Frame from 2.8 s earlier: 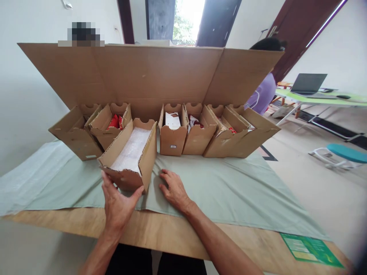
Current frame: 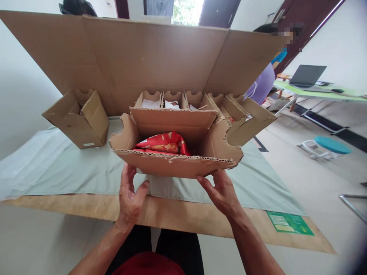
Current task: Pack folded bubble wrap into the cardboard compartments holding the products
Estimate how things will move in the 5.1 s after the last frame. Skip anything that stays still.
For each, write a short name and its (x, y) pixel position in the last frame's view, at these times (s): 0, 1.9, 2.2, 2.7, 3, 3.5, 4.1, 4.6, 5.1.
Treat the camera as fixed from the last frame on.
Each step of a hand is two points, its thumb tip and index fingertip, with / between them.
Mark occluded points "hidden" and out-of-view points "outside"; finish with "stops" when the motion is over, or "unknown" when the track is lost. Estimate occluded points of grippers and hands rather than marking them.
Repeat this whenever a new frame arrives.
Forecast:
bubble wrap sheet: hidden (62, 199) (127, 212) (126, 214) (132, 210) (167, 200) (170, 199) (174, 213) (171, 208)
left hand: (145, 180)/(129, 160) (63, 179)/(65, 184) (159, 199)/(160, 193) (147, 214)/(153, 206) (131, 218)/(136, 209) (137, 213)/(140, 197) (150, 216)/(153, 198) (150, 205)/(150, 187) (168, 218)/(166, 189)
right hand: (198, 174)/(200, 170) (195, 191)/(195, 187) (168, 207)/(172, 190) (164, 197)/(160, 190) (159, 193)/(161, 186) (196, 191)/(199, 194) (187, 206)/(180, 206) (193, 187)/(192, 193) (175, 207)/(173, 188)

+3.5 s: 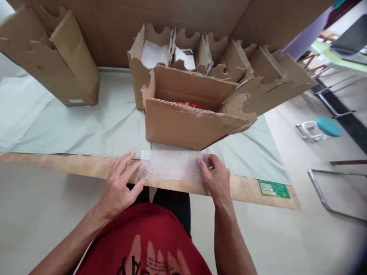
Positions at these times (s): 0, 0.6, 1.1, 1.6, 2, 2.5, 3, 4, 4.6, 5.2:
bubble wrap sheet: (171, 166) (173, 166) (179, 178) (175, 174) (173, 175) (174, 175) (170, 174) (176, 167) (172, 166) (142, 165)
left hand: (140, 176)/(143, 162) (153, 179)/(157, 163) (154, 170)/(153, 153) (172, 181)/(173, 156) (143, 174)/(146, 151) (159, 197)/(166, 176) (150, 178)/(154, 158) (153, 165)/(147, 171) (148, 162)/(146, 151) (122, 144)/(121, 135)
right hand: (202, 160)/(204, 162) (190, 172)/(183, 172) (202, 156)/(200, 161) (179, 172)/(178, 155) (203, 177)/(208, 159) (189, 187)/(188, 172) (189, 177)/(190, 161) (202, 170)/(200, 166) (196, 164)/(197, 160) (165, 187)/(166, 185)

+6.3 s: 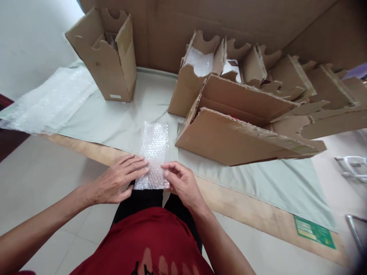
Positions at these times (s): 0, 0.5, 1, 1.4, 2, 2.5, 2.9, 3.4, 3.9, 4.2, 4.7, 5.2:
bubble wrap sheet: (154, 155) (155, 149) (154, 147) (154, 146) (152, 153) (150, 161) (176, 184) hidden (342, 106) (280, 126) (276, 133) (272, 140)
left hand: (130, 181)/(151, 171) (138, 164)/(141, 167) (142, 155)/(145, 143) (145, 162)/(147, 153) (142, 150)/(142, 145) (137, 159)/(131, 148) (167, 179)/(172, 173) (223, 134)/(242, 110) (209, 140)/(222, 141) (209, 141)/(221, 142) (209, 143)/(219, 142) (207, 143)/(228, 134)
right hand: (162, 171)/(159, 168) (171, 179)/(169, 153) (164, 161)/(165, 145) (159, 166)/(153, 161) (164, 155)/(163, 141) (160, 157)/(156, 156) (176, 191)/(186, 158) outside (305, 129)/(320, 136) (277, 137)/(282, 139) (248, 132)/(244, 135) (269, 132)/(266, 133)

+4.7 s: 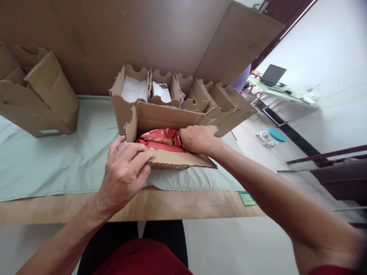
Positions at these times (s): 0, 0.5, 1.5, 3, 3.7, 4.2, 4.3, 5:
cardboard box with red packets: (166, 140) (168, 142) (132, 153) (41, 135) (79, 94) (69, 82) stops
bubble wrap sheet: (188, 139) (189, 144) (172, 144) (172, 144) hidden hidden hidden hidden
left hand: (146, 159)/(153, 156) (143, 160)/(152, 149) (93, 185)/(85, 164) (87, 185)/(54, 170) (110, 138)/(100, 119) (121, 103)/(123, 93) (121, 99)/(124, 98) (99, 111)/(80, 84)
right hand: (183, 138)/(183, 140) (193, 136)/(193, 137) unknown

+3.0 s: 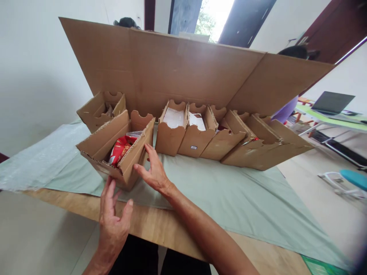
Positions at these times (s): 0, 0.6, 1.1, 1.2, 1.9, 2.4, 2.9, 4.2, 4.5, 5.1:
cardboard box with white bubble wrap: (171, 128) (171, 128) (175, 127) (175, 126) (176, 122) stops
cardboard box with red packets: (119, 151) (143, 125) (148, 122) (148, 122) (148, 122) (148, 122) (148, 122) (148, 122) (148, 122) (140, 124)
cardboard box with pink and red packets: (102, 111) (102, 111) (102, 111) (102, 111) (102, 111) (102, 111) (107, 121) (155, 157) (198, 165) (197, 165)
left hand: (130, 196)/(113, 177) (150, 157)/(145, 141) (165, 131)/(167, 123) (165, 128)/(167, 127) (150, 137)/(144, 118) (132, 141)/(123, 120) (97, 125)/(97, 129) (130, 176)/(127, 162) (170, 182)/(165, 162) (143, 149)/(131, 136)
right hand: (134, 165)/(142, 143) (177, 151)/(175, 150) (173, 152)/(177, 146) (173, 153)/(177, 146) (174, 154)/(175, 149) stops

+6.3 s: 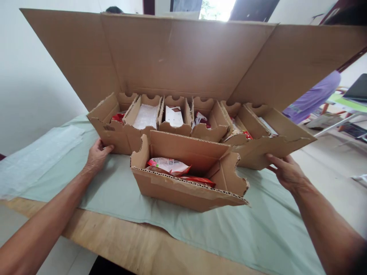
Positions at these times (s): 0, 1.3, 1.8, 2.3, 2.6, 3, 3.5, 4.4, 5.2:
long bubble wrap sheet: hidden (22, 160) (112, 235) (191, 245) (193, 246) (187, 241) outside outside outside
cardboard box with silvery white packet: (275, 138) (268, 137) stops
left hand: (114, 145)/(110, 138) (11, 161)/outside (107, 252)/(117, 236) outside (183, 262)/(194, 246) (143, 226)/(150, 212) outside outside (174, 238)/(176, 221)
right hand: (266, 155)/(269, 151) (199, 214)/(200, 213) outside/(143, 240) (249, 249)/(248, 234) (215, 248)/(212, 227) (236, 247)/(225, 229) outside outside (249, 243)/(246, 213)

